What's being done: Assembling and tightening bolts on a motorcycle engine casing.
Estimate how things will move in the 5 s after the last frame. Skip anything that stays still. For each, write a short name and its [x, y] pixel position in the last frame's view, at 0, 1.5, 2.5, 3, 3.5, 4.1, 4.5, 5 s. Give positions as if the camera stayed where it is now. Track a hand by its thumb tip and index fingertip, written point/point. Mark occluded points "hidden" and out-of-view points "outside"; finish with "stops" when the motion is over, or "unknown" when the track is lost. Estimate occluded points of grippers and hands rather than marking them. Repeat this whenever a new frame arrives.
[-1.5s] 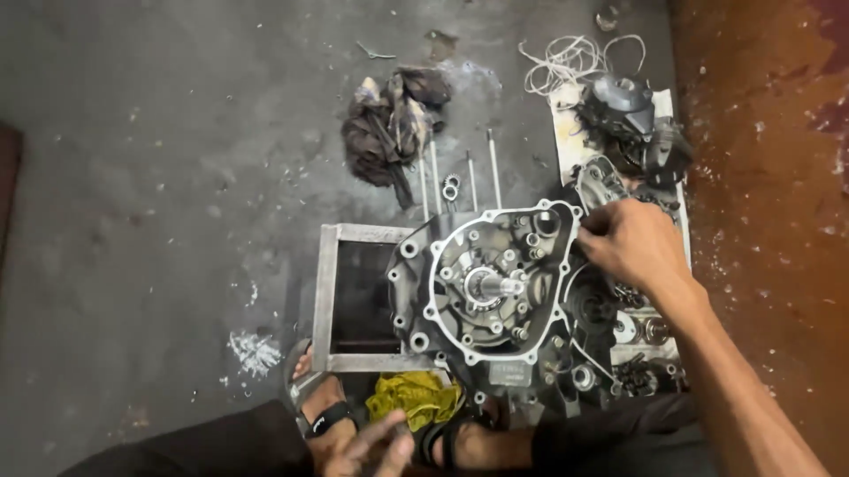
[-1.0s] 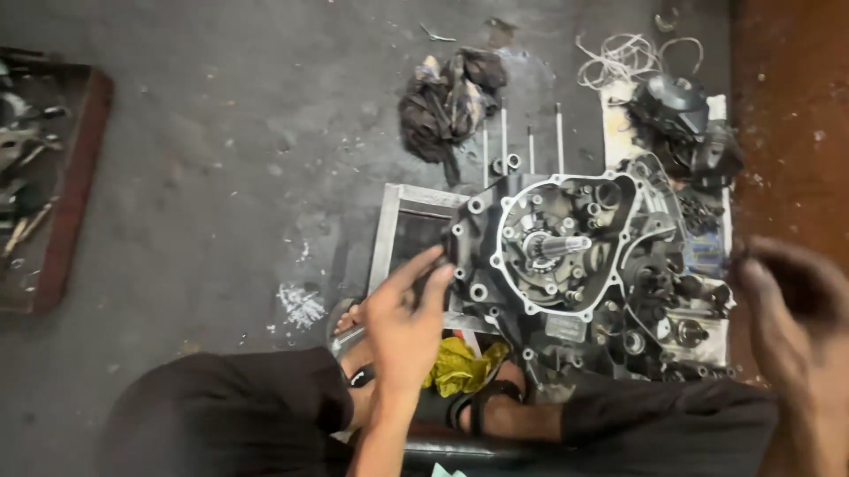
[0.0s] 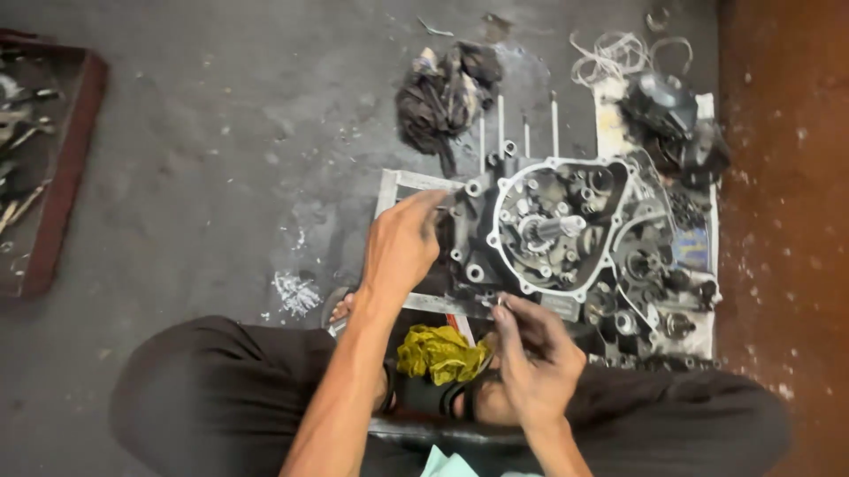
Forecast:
steel casing bolt: hidden hidden hidden [677, 444] outside hidden hidden [690, 163]
left hand: [430, 215]/[438, 196] [507, 302]/[491, 291] unknown
right hand: [503, 314]/[511, 300] [497, 418]/[497, 396] outside [669, 432]/[682, 443] [648, 467]/[645, 465] [722, 438]/[722, 424] unknown

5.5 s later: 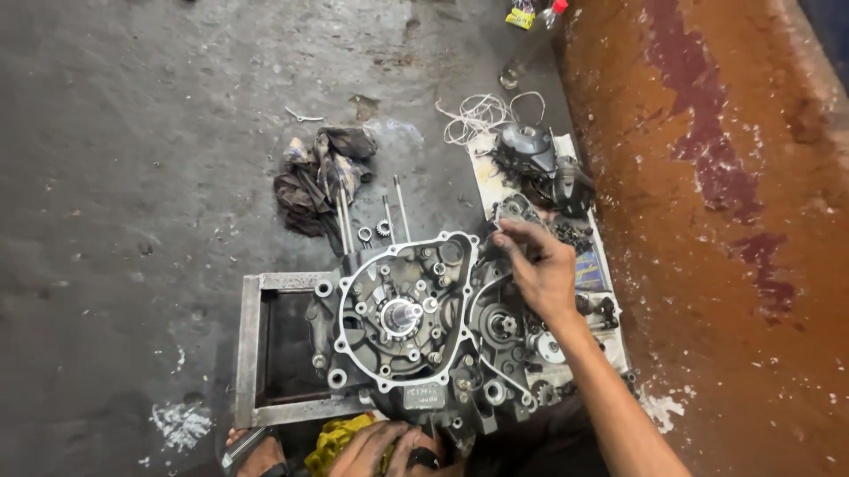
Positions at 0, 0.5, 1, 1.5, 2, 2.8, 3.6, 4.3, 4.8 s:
metal T-handle socket wrench: outside outside outside outside outside outside outside outside [710, 446]
yellow rag: [341, 440] [341, 440] [341, 440] [341, 440] [341, 440] [374, 448] [327, 469] [331, 441] [323, 454]
steel casing bolt: [496, 225] [493, 243] hidden hidden hidden hidden hidden hidden hidden
steel casing bolt: hidden hidden [579, 344] [450, 443] [441, 439] hidden hidden hidden hidden
left hand: [416, 439]/[405, 430] [414, 439]/[405, 434] [412, 438]/[401, 437] [396, 452]/[384, 431] [354, 451]/[337, 431] [360, 453]/[343, 422] [362, 470]/[351, 427] outside/[336, 462] outside/[609, 405]
right hand: [501, 238]/[504, 221] [492, 248]/[498, 232] [587, 347]/[572, 340] [457, 460]/[468, 456] [445, 455]/[451, 451] outside outside outside outside

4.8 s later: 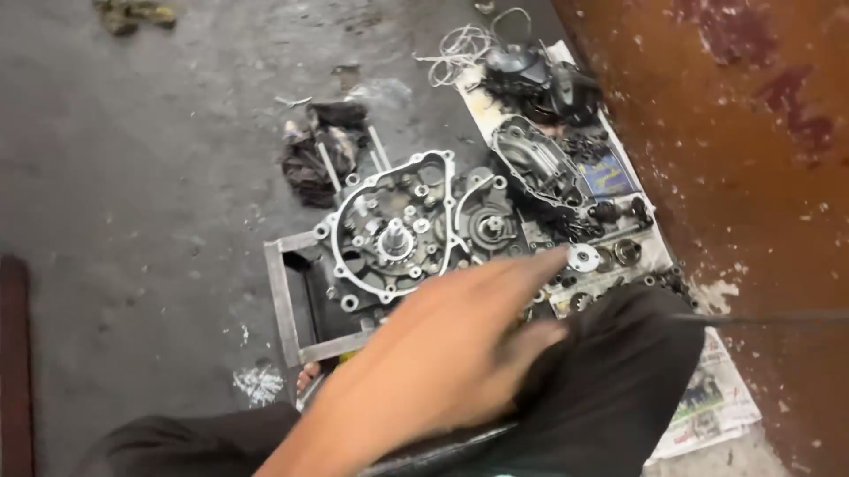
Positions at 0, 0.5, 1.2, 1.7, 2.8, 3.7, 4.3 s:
metal T-handle socket wrench: [756, 319] [559, 273] [544, 226] [589, 315] [564, 278] [524, 300] [565, 307]
yellow rag: [377, 390] [332, 393] stops
left hand: [549, 341]/[547, 255] [484, 321]/[477, 313] [478, 319]/[483, 307] [580, 356]/[555, 249] [558, 280]/[547, 256] [537, 300]/[502, 233] [550, 212]/[591, 249]
right hand: [770, 416]/[745, 396] [511, 281]/[498, 267] [499, 278]/[489, 228] [567, 357]/[570, 326] [503, 345]/[500, 298] [517, 309]/[521, 274] [520, 341]/[515, 315]

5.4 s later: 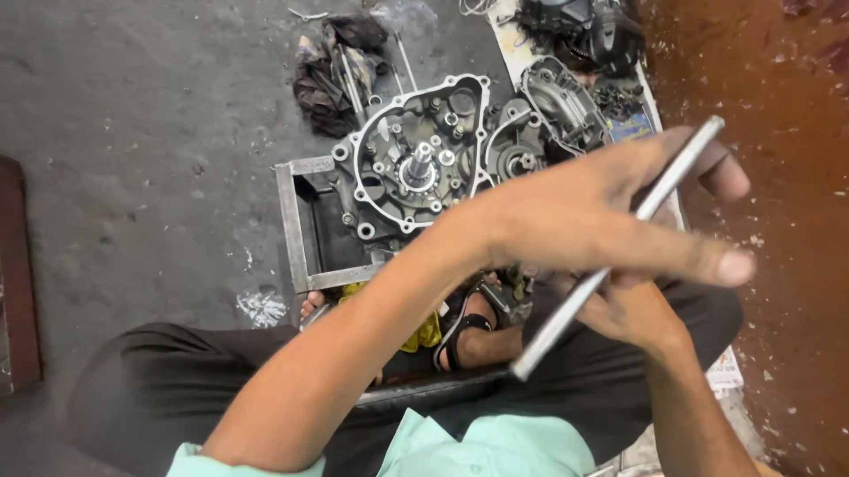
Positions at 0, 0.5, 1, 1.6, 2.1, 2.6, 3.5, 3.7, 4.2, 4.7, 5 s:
metal T-handle socket wrench: [624, 241] [728, 118] outside outside outside outside outside outside outside outside outside
left hand: [713, 256]/[705, 208] outside/[780, 75] outside outside outside outside outside outside outside outside outside
right hand: [564, 286]/[554, 269] [578, 216]/[561, 191] [477, 65]/[466, 60] [455, 43]/[452, 19] [470, 49]/[468, 25] [465, 35]/[469, 30] [457, 49]/[458, 25] [466, 58]/[469, 50] [429, 39]/[430, 0] [449, 65]/[450, 47] [446, 64]/[457, 43]

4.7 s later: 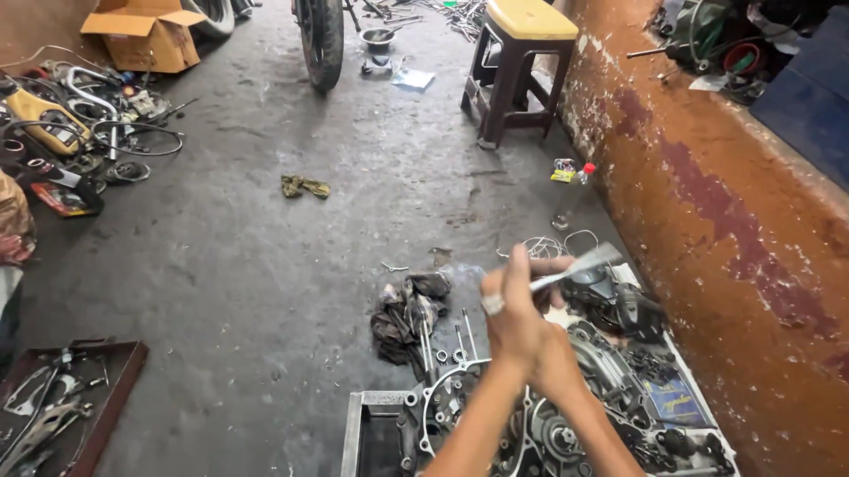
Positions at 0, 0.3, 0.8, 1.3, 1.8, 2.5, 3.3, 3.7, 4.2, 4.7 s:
metal T-handle socket wrench: [550, 278] [560, 285] [587, 256] [613, 262] [611, 274] [619, 283] [615, 280] [607, 275] [622, 270] [671, 276]
left hand: [514, 249]/[552, 257] [563, 249]/[567, 266] [608, 254]/[551, 223] [637, 261]/[587, 230] [624, 309]/[602, 273] [632, 295]/[618, 281] [634, 292]/[612, 283] [630, 291]/[615, 284] [621, 249]/[588, 241] [711, 277]/[652, 252]
right hand: [507, 347]/[508, 335] [505, 346]/[513, 332] [550, 342]/[539, 326] [583, 343]/[575, 325] [584, 348]/[585, 312] [586, 354]/[578, 341] [586, 351]/[582, 341] [579, 351]/[579, 344] [568, 343]/[572, 325] [626, 362]/[622, 344]

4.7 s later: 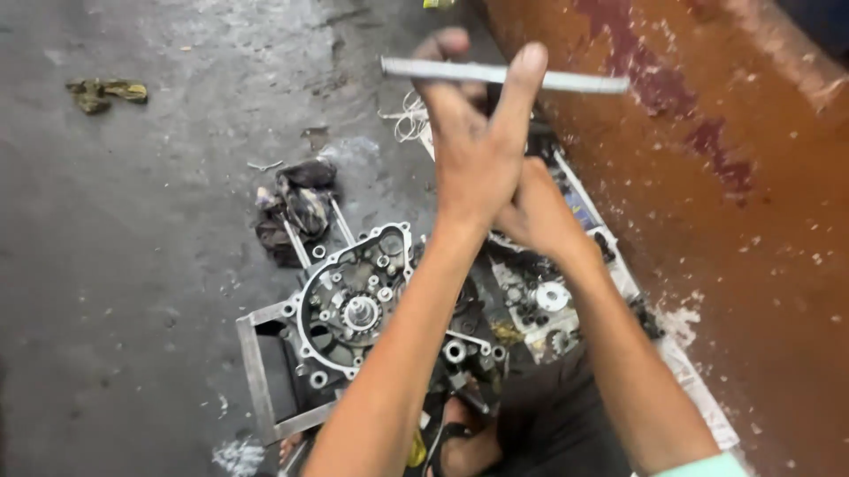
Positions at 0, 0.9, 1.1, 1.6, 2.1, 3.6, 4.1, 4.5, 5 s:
metal T-handle socket wrench: [504, 76] [537, 162] [511, 154] [528, 152] [522, 151] [543, 154] [561, 208] [551, 200] [543, 208]
left hand: [535, 60]/[465, 43] [578, 161]/[545, 160] [561, 139]/[530, 144] [556, 162]/[532, 166] [548, 164]/[526, 159] [592, 126]/[569, 122] [615, 182]/[545, 162] [603, 248]/[576, 221] [606, 241]/[576, 234]
right hand: [481, 197]/[476, 177] [486, 218]/[494, 189] [496, 236]/[490, 213] [500, 225]/[502, 214] [487, 228]/[492, 198] [501, 216]/[496, 205] [537, 285]/[523, 274] [528, 275]/[526, 247] [521, 281]/[522, 264]

